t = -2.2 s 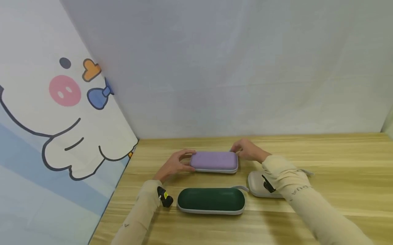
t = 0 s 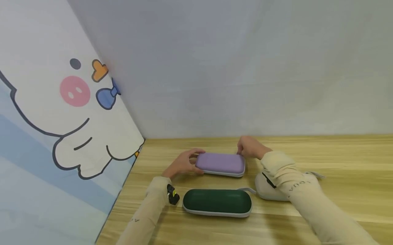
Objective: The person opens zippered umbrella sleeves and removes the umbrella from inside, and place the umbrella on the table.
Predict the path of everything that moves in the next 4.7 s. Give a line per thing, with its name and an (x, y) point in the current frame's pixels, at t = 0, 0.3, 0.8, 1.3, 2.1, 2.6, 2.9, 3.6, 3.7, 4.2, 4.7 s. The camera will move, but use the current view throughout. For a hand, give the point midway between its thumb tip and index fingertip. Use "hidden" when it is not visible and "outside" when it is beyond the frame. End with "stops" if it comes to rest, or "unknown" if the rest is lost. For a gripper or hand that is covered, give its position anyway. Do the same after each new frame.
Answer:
right hand: (240, 151) (243, 151) (245, 152) (246, 156) (246, 158) (248, 159) (246, 163) (245, 166) (245, 166) (242, 168) (238, 168)

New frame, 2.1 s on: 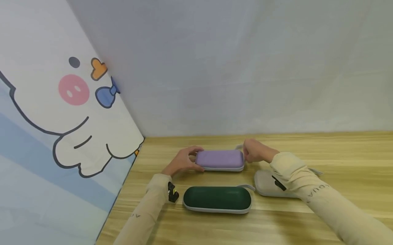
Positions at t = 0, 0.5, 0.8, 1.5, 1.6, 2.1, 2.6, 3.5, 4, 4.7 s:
right hand: (245, 156) (247, 157) (245, 161) (244, 164) (245, 164) (242, 166) (238, 166) (232, 168) (226, 168) (223, 167)

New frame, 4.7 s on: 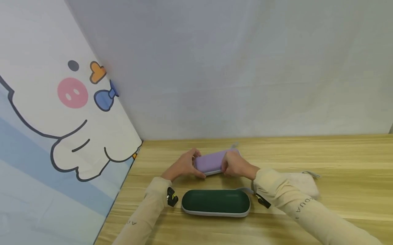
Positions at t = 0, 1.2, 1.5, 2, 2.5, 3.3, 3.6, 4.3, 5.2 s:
purple zippered umbrella case: (217, 162) (216, 164) (216, 163) (216, 165) (216, 164) (216, 166) (215, 166) (209, 165) (210, 165)
right hand: (222, 169) (219, 171) (217, 173) (214, 176) (212, 177) (215, 177) (216, 177) (220, 169) (221, 169)

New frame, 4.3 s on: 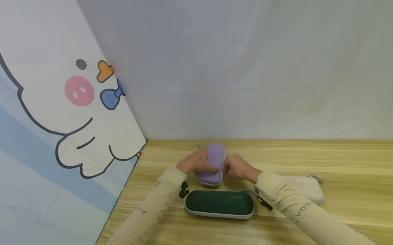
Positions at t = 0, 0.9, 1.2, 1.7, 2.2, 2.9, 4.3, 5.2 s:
right hand: (223, 170) (225, 169) (225, 171) (227, 171) (229, 171) (230, 172) (234, 173) (233, 177)

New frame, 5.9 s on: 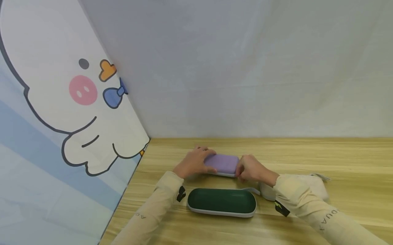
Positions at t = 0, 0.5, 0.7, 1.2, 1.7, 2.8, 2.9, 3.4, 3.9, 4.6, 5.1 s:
left hand: (213, 160) (202, 161) stops
right hand: (235, 174) (236, 171) (235, 172) (230, 172) (227, 171) (213, 170) (211, 170) (205, 170) (209, 168) (217, 158) (228, 147)

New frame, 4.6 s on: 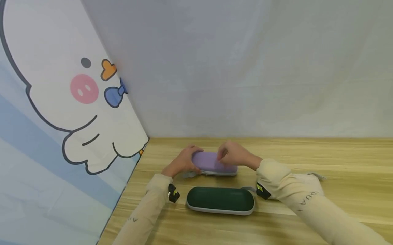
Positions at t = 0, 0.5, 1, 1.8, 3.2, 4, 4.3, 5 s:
purple zippered umbrella case: (214, 163) (214, 163) (212, 164) (213, 169) (214, 169) (213, 170) stops
left hand: (200, 159) (200, 160) (199, 160) (198, 163) (197, 162) (195, 164) stops
right hand: (216, 158) (227, 147) (225, 147) (223, 157) (216, 154) (219, 157) (217, 156) (221, 155)

